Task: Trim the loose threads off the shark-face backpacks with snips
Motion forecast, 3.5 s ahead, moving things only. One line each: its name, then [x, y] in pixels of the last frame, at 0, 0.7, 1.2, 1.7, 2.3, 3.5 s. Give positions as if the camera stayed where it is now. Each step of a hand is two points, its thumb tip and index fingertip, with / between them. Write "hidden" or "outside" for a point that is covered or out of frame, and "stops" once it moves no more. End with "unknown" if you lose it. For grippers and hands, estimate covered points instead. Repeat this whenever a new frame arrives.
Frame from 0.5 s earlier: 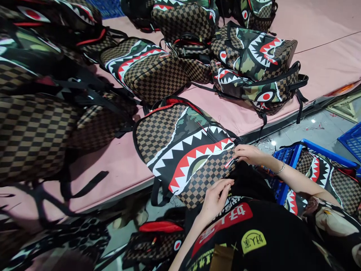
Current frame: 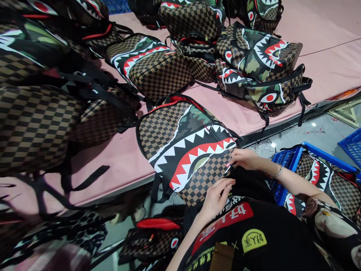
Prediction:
checkered shark-face backpack: [188, 151] [188, 150] [187, 151] [187, 151] [186, 151] [193, 156]
red-handled thread snips: [233, 164] [245, 149] [245, 149] [239, 151] [237, 153] [202, 113]
left hand: [230, 186]/[236, 183] [229, 186]/[235, 183] [230, 186]/[235, 183] [229, 186]/[234, 182] [227, 186]/[233, 183] [186, 125]/[192, 126]
right hand: [236, 162]/[231, 164] [243, 153]/[243, 151] [244, 153]/[243, 151] [237, 157]/[237, 156] [236, 157]/[236, 157] [201, 113]/[201, 114]

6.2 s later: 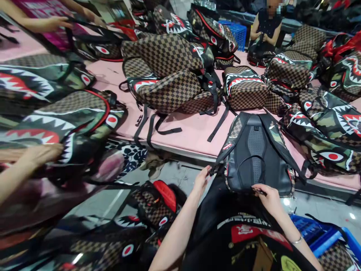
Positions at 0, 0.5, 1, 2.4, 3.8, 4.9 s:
red-handled thread snips: [259, 191] [254, 174] [246, 177] [239, 177] [235, 164] [236, 159]
left hand: [210, 169]/[213, 169] [231, 182]/[225, 173] [234, 182]/[227, 171] [227, 174]/[226, 178] [221, 168]/[223, 168] [223, 169]/[224, 168]
right hand: [260, 193]/[252, 188] [251, 176]/[249, 170] [248, 178]/[245, 174] [239, 178]/[238, 176] [235, 164]/[235, 162] [232, 160]/[232, 161]

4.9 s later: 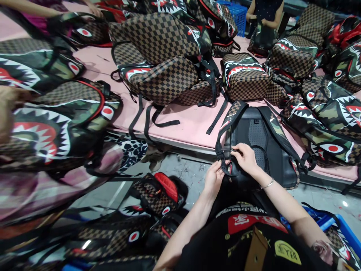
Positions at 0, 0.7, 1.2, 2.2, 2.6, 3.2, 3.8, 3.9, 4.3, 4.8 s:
red-handled thread snips: [235, 151] [228, 157] [232, 158] [236, 152] [238, 159] [244, 173] [246, 173] [248, 171] [250, 165] [246, 169]
right hand: [231, 153]/[231, 153] [229, 158]/[228, 157] [225, 160]/[227, 157] [231, 153]/[231, 152] [236, 161]/[237, 158] [242, 174]/[239, 173] [244, 173]/[242, 174] [247, 171]/[245, 171] [240, 164]/[245, 169] [246, 170]/[244, 167]

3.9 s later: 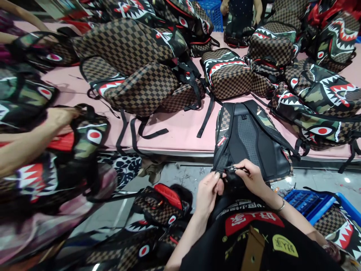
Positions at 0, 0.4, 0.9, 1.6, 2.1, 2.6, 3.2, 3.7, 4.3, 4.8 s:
checkered shark-face backpack: [250, 142] [250, 142] [251, 142] [250, 141] [249, 146] [246, 140] [244, 139] [244, 143] [238, 144] [240, 145]
red-handled thread snips: [238, 169] [240, 163] [237, 167] [235, 171] [244, 161] [242, 147] [243, 146] [238, 139] [237, 133] [235, 124]
left hand: [219, 174]/[224, 177] [227, 176]/[231, 177] [222, 175]/[222, 169] [221, 175]/[220, 171] [212, 144]/[210, 142] [223, 138]/[225, 137] [225, 138]/[226, 137] [226, 138]/[226, 137] [223, 138]/[225, 136] [217, 142]/[219, 137]
right hand: [237, 169]/[234, 169] [229, 164]/[236, 167] [236, 168]/[234, 166] [235, 172]/[233, 173] [239, 151]/[239, 152] [236, 144]/[237, 147] [237, 141]/[238, 144] [235, 139]/[236, 140] [232, 131]/[234, 134] [229, 129]/[230, 128]

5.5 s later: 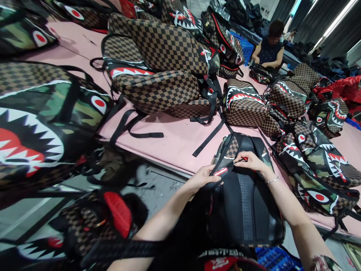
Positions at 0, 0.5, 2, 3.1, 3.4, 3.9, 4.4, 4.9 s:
checkered shark-face backpack: [244, 190] [244, 190] [243, 194] [243, 195] [244, 194] [248, 191] [252, 196] [253, 197]
red-handled thread snips: [241, 160] [240, 161] [239, 164] [229, 165] [230, 166] [238, 191] [243, 188] [241, 193]
left hand: [222, 179]/[225, 173] [223, 180]/[226, 174] [225, 180]/[226, 170] [224, 181]/[226, 166] [225, 183]/[227, 166] [226, 176]/[225, 175] [225, 175]/[224, 178] [229, 175]/[227, 178]
right hand: [236, 166]/[235, 164] [235, 167]/[234, 164] [232, 163]/[231, 161] [228, 168]/[226, 165] [229, 169]/[226, 167] [235, 174]/[235, 177] [238, 190]/[241, 181] [242, 199]/[241, 190]

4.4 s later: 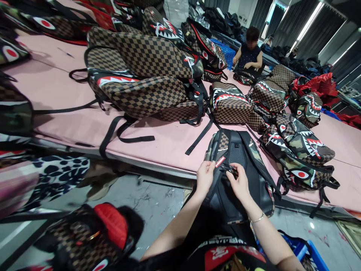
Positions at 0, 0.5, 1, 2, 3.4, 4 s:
left hand: [214, 162]/[215, 166] [218, 162]/[217, 166] [220, 162]/[219, 166] [210, 169]/[210, 167] [212, 161]/[214, 162] [205, 159]/[206, 161]

